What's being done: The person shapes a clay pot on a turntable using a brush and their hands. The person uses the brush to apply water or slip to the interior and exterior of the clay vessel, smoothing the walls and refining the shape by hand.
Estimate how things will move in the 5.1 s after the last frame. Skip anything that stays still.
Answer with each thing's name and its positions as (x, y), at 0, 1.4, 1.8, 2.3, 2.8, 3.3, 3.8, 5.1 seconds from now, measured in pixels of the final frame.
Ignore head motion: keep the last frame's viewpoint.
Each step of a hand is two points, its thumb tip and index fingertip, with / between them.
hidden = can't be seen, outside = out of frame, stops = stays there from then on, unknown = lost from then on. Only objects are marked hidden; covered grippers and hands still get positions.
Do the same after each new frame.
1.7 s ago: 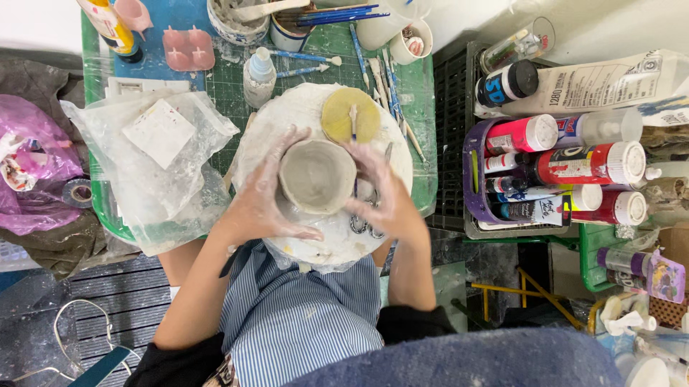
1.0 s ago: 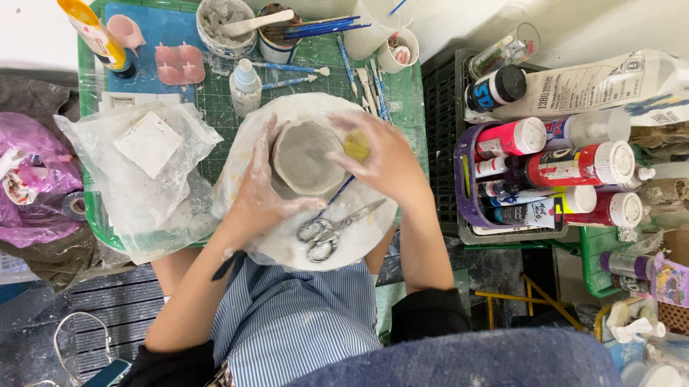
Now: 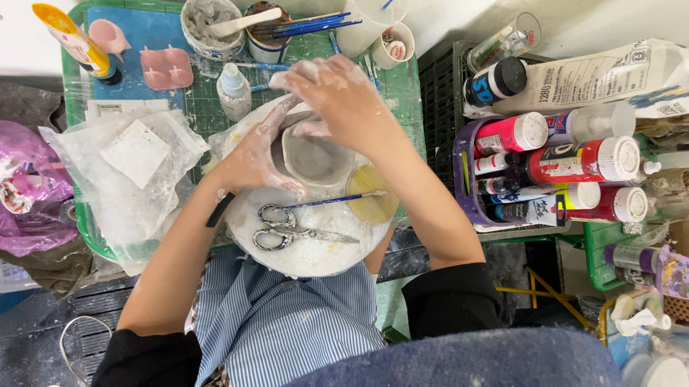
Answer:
gray clay pot: (317, 154) (296, 180) (300, 187) (311, 199) (330, 202) stops
left hand: (306, 193)/(299, 93) (306, 221)/(255, 145) (312, 223)/(248, 165) (325, 242)/(271, 197) (335, 237)/(301, 184) (349, 242)/(321, 196) (362, 236)/(350, 213) (356, 228)/(351, 211)
right hand: (302, 135)/(283, 76) (325, 224)/(334, 190) (323, 227)/(342, 190) (318, 260)/(335, 226) (345, 254)/(359, 218) (367, 236)/(378, 214) (365, 221)/(363, 212) (375, 223)/(372, 203)

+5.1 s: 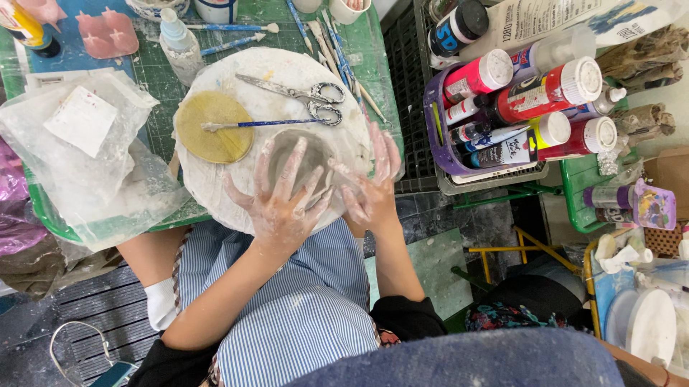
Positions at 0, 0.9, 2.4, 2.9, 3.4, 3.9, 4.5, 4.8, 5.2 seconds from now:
gray clay pot: (299, 164) (293, 165) (288, 167) (285, 165) (281, 165) (278, 164) (277, 165) (274, 163) (270, 162)
left hand: (325, 192)/(317, 174) (319, 200)/(316, 190) (302, 208)/(296, 200) (305, 202)/(295, 200) (312, 207)/(305, 186) (303, 199)/(292, 189) (309, 196)/(302, 188) (307, 201)/(299, 186) (293, 205)/(294, 194)
right hand: (344, 184)/(337, 162) (331, 185)/(336, 168) (315, 202)/(316, 181) (317, 200)/(314, 185) (323, 191)/(320, 173) (324, 189)/(321, 175) (319, 179)/(322, 174) (314, 191)/(309, 180) (312, 192)/(304, 179)

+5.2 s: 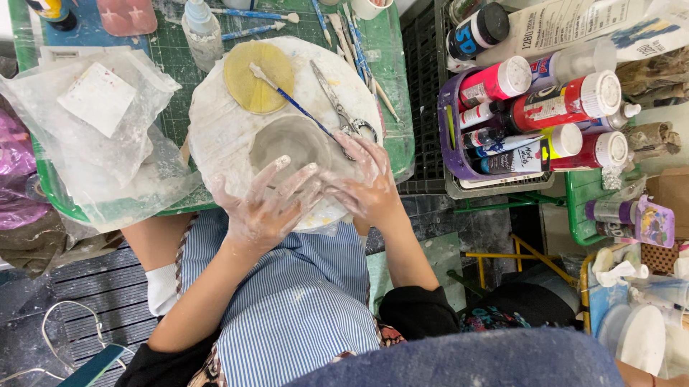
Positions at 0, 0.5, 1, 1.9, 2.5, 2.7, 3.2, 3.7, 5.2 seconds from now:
gray clay pot: (291, 153) (287, 151) (289, 152) (312, 161) (332, 153) (334, 151) (337, 145) (332, 149) (330, 151)
left hand: (309, 198)/(312, 187) (315, 198)/(299, 185) (308, 190)/(253, 138) (309, 214)/(265, 151) (313, 156)/(307, 118) (310, 135)/(313, 109) (303, 141)/(317, 114) (291, 140)/(310, 118) (279, 145)/(306, 120)
right hand: (329, 186)/(323, 172) (317, 195)/(315, 179) (317, 208)/(327, 172) (345, 198)/(354, 170) (338, 126)/(333, 113) (343, 115)/(338, 102) (344, 155)/(363, 118) (317, 157)/(313, 122) (311, 180)/(303, 134)

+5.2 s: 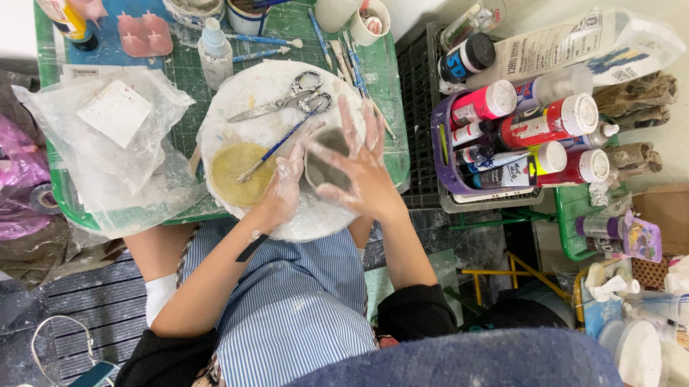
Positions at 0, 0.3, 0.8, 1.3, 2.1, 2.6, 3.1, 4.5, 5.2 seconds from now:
left hand: (285, 157)/(310, 133) (277, 160)/(311, 123) (281, 159)/(312, 127) (281, 157)/(306, 138) (305, 154)/(315, 124) (297, 156)/(307, 132) (290, 155)/(313, 120) (286, 156)/(318, 124) (276, 152)/(317, 121)
right hand: (315, 190)/(308, 147) (319, 185)/(314, 141) (322, 179)/(313, 139) (319, 151)/(316, 132) (322, 144)/(321, 138) (321, 156)/(311, 137) (329, 173)/(317, 146) (320, 180)/(313, 143) (321, 177)/(312, 142)

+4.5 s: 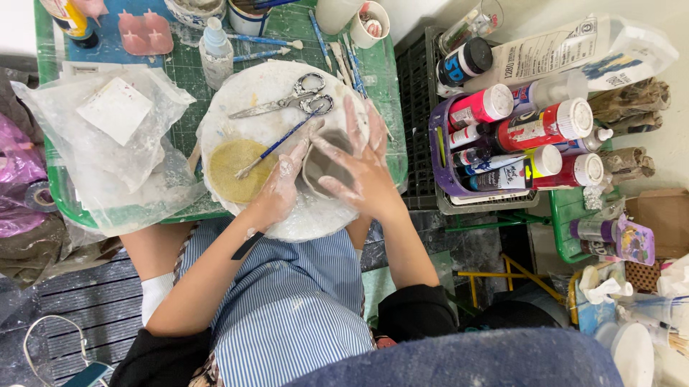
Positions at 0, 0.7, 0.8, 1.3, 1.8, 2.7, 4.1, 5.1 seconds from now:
gray clay pot: (331, 164) (330, 163) (330, 162) (328, 164) (323, 167) (307, 172) (300, 173) (300, 175)
left hand: (285, 156)/(316, 124) (275, 152)/(315, 122) (280, 149)/(315, 125) (275, 152)/(314, 125) (260, 137)/(315, 125) (238, 137)/(307, 128) (266, 183)/(264, 139) (246, 196)/(242, 127)
right hand: (318, 180)/(312, 144) (319, 177)/(311, 143) (314, 192)/(304, 159) (320, 181)/(319, 139) (316, 181)/(314, 139) (287, 217)/(284, 156) (277, 209)/(275, 149) (298, 162)/(292, 132)

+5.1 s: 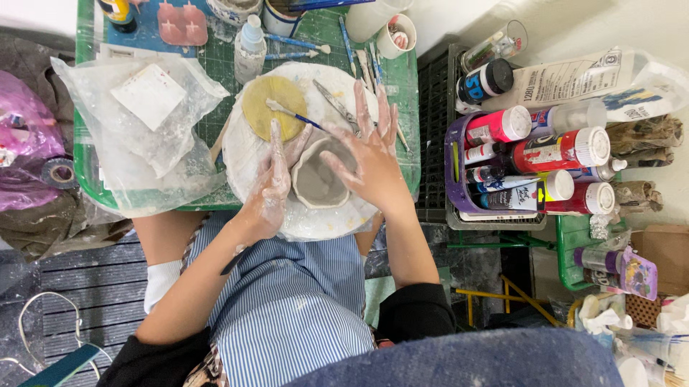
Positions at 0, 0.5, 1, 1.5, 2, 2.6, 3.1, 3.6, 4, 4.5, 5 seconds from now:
gray clay pot: (322, 175) (324, 173) (322, 173) (320, 173) (321, 172) (325, 170) (329, 169) (332, 172) (335, 171) (338, 173) (341, 173)
round white turntable: (309, 152) (309, 152) (309, 152) (309, 152) (309, 152) (313, 151) (316, 148) (321, 148) stops
left hand: (272, 190)/(272, 124) (312, 171)/(309, 143) (317, 174)/(305, 143) (316, 165)/(295, 123) (305, 161)/(293, 136) (334, 214)/(287, 126) (336, 215)/(286, 129) (319, 209)/(317, 150) (297, 201)/(308, 166) (299, 201)/(300, 185) (304, 203)/(307, 190)
right hand: (321, 163)/(318, 133) (322, 158)/(320, 144) (322, 151)/(324, 139) (325, 160)/(320, 146) (326, 158)/(328, 127) (356, 163)/(344, 136) (362, 167)/(369, 133) (308, 200)/(321, 185) (313, 199)/(317, 192) (316, 201)/(326, 197) (316, 205)/(329, 200)

